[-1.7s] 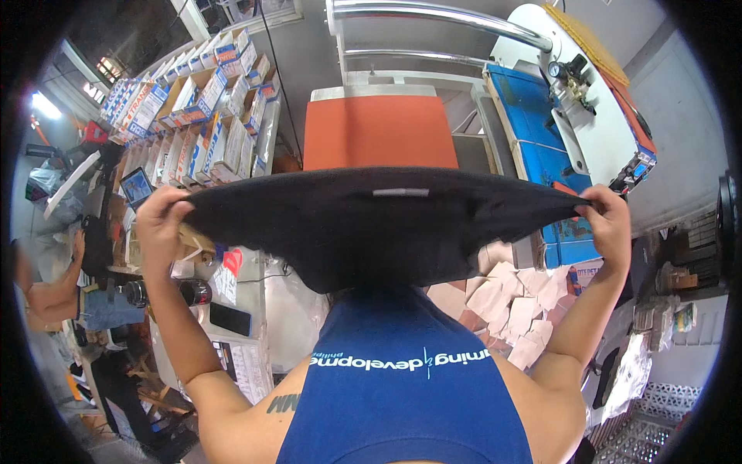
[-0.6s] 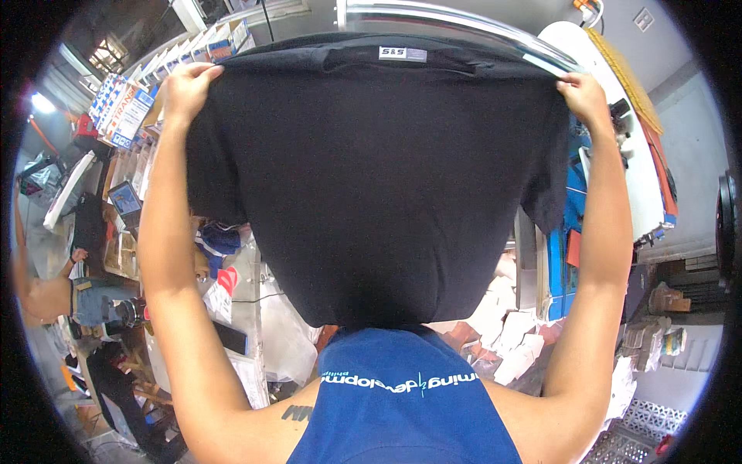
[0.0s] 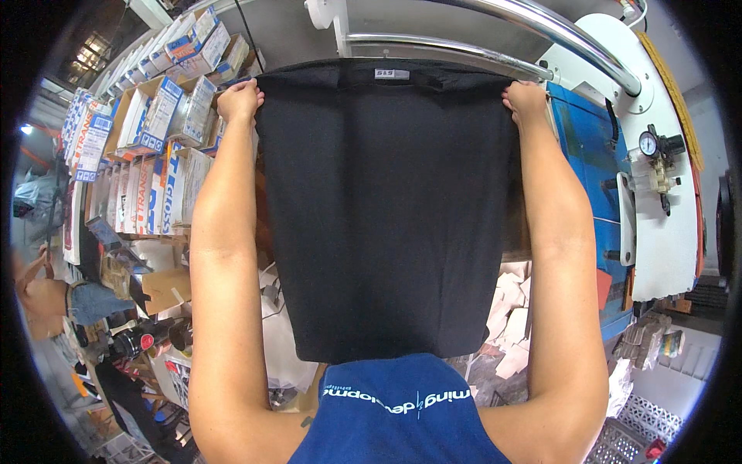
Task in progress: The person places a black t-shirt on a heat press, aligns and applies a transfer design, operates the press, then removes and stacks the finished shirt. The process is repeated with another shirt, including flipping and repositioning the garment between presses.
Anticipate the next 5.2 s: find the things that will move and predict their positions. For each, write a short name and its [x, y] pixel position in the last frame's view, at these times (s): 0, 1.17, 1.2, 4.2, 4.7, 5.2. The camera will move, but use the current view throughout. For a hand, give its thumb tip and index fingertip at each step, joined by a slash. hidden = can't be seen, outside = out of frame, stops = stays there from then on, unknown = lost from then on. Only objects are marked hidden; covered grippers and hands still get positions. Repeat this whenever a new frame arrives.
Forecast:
black t-shirt: [385, 209] [383, 235] [383, 235] hidden outside [393, 293]
left hand: [255, 80]/[254, 84] [268, 295]/[281, 289] [257, 299]/[270, 292] unknown
right hand: [511, 87]/[510, 80] [500, 290]/[485, 285] [506, 294]/[492, 287] unknown

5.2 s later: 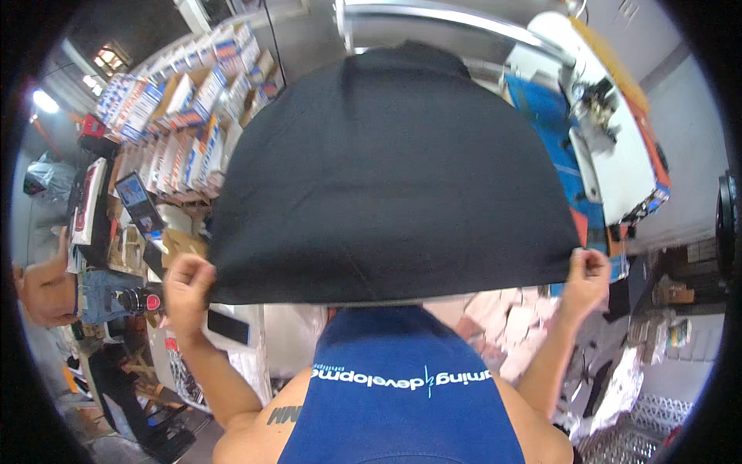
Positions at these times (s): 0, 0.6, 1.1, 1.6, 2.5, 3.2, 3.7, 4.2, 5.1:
black t-shirt: [388, 186] [380, 215] [384, 215] [384, 201] [385, 216] [380, 219] [383, 203] [385, 191] [383, 197]
left hand: [207, 267]/[202, 270] [245, 308]/[254, 300] [276, 321]/[278, 323] [266, 250]/[275, 246] [278, 270]/[284, 270] [272, 272]/[276, 267] [284, 275]/[295, 276] [267, 148]/[289, 153] [272, 140]/[283, 140]
right hand: [579, 250]/[587, 251] [529, 303]/[531, 292] [494, 312]/[491, 311] [500, 250]/[489, 243] [505, 259]/[498, 259] [504, 263]/[499, 261] [493, 270]/[488, 270] [490, 145]/[464, 151] [496, 155]/[486, 161]

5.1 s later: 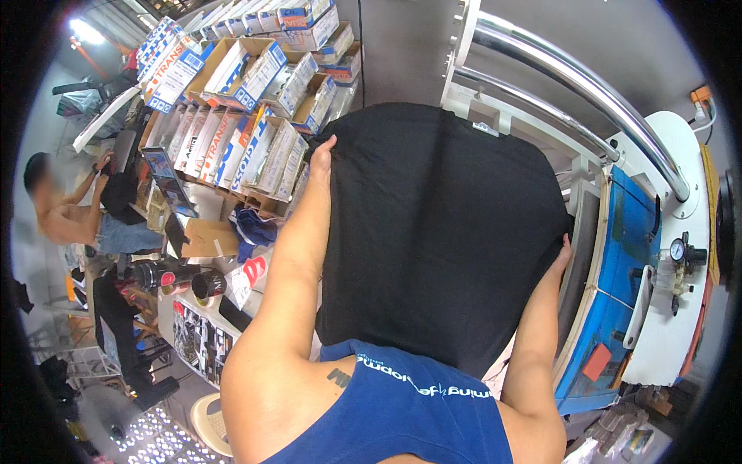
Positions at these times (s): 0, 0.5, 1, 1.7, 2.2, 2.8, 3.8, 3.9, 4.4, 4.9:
black t-shirt: [435, 238] [441, 235] [444, 236] [428, 237] [434, 237] [433, 240] [430, 261] [429, 259] [435, 245] [442, 243]
left hand: [333, 134]/[345, 136] [416, 111]/[418, 106] [440, 109]/[433, 102] [324, 141]/[337, 140] [330, 141]/[345, 141] [292, 293]/[303, 293] [288, 290]/[294, 289] [286, 293]/[295, 291] [322, 303]/[330, 302] [430, 191]/[435, 181]
right hand: [563, 230]/[551, 229] [536, 252]/[524, 261] [534, 256]/[514, 265] [556, 223]/[548, 218] [564, 222]/[552, 222] [505, 358]/[500, 348] [517, 360]/[514, 352] [516, 360]/[514, 355] [489, 343]/[478, 339] [501, 227]/[510, 217]

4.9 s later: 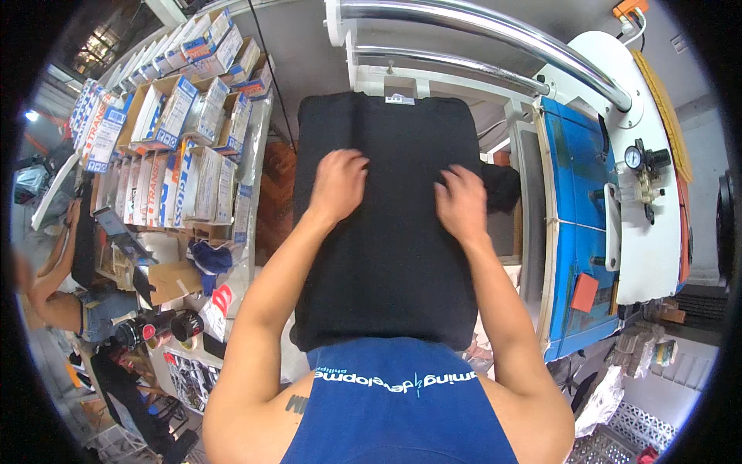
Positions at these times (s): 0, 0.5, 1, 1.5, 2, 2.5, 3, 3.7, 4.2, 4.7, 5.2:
Initial D logo transfer sheet: [216, 310] [216, 310] [216, 310] [216, 310] [216, 310] [216, 310] [220, 308] [371, 280] [396, 175] [394, 166] [393, 165]
left hand: [360, 174]/[362, 163] [392, 120]/[391, 116] [305, 116]/[308, 114] [289, 122]/[291, 122] [337, 115]/[330, 116] [256, 336]/[251, 333] [227, 322]/[214, 316] [363, 280]/[364, 274] [352, 179]/[351, 162] [372, 202]/[366, 177] [370, 200]/[363, 176]
right hand: [441, 188]/[448, 176] [400, 120]/[407, 116] [471, 122]/[471, 125] [483, 132]/[479, 139] [444, 120]/[459, 125] [497, 226]/[499, 220] [428, 272]/[426, 263] [409, 270]/[414, 248] [420, 174]/[428, 160] [414, 207]/[427, 181] [414, 204]/[429, 177]

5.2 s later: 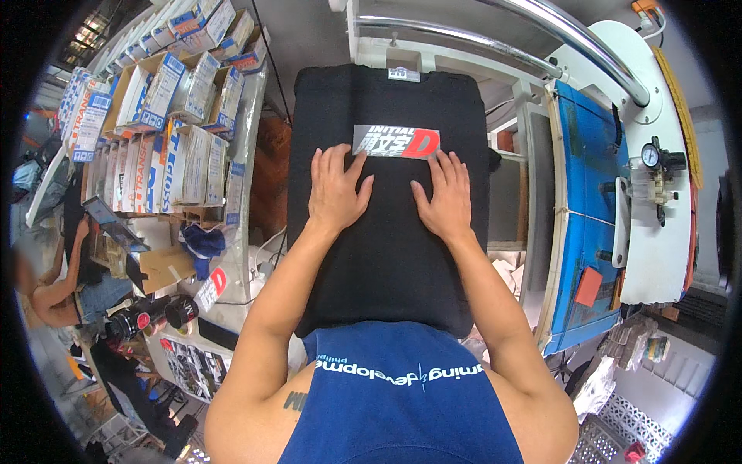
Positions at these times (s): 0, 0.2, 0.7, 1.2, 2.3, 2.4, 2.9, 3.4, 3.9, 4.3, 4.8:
left hand: [370, 179]/[363, 153] [370, 178]/[363, 154] [368, 178]/[360, 154] [367, 178]/[361, 154] [366, 179]/[360, 155] [366, 178]/[360, 154] [365, 177]/[359, 153] [367, 173]/[360, 152] [284, 156]/[309, 170] [226, 148]/[250, 136] [212, 145]/[237, 132]
right hand: [417, 184]/[434, 156] [416, 184]/[433, 158] [418, 185]/[433, 159] [418, 185]/[434, 158] [418, 187]/[434, 161] [417, 186]/[434, 160] [417, 184]/[432, 159] [418, 181]/[434, 155] [494, 169]/[469, 176] [527, 171]/[503, 156] [531, 167]/[519, 160]

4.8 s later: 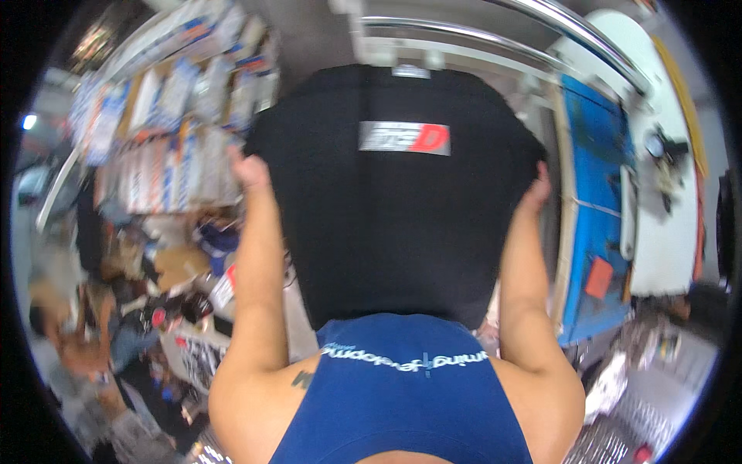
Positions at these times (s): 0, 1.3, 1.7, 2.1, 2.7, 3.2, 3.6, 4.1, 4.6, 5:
blue and white heat press head: [621, 209] [621, 209] [621, 209] [621, 209] [621, 209] [621, 204] [613, 195] [526, 232] [407, 300] [386, 411]
left hand: [226, 145]/[250, 133] [359, 163]/[355, 145] [368, 168]/[371, 151] [365, 172]/[370, 154] [369, 166]/[374, 150] [265, 234]/[264, 232] [322, 321]/[324, 321] [321, 305]/[324, 304] [329, 335]/[329, 333] [375, 391]/[376, 392]
right hand: [540, 161]/[528, 153] [448, 176]/[457, 157] [437, 178]/[446, 155] [437, 183]/[444, 159] [437, 177]/[445, 156] [645, 279]/[645, 285] [629, 268]/[634, 277] [537, 303]/[627, 319] [430, 322]/[521, 343] [384, 411]/[410, 415]

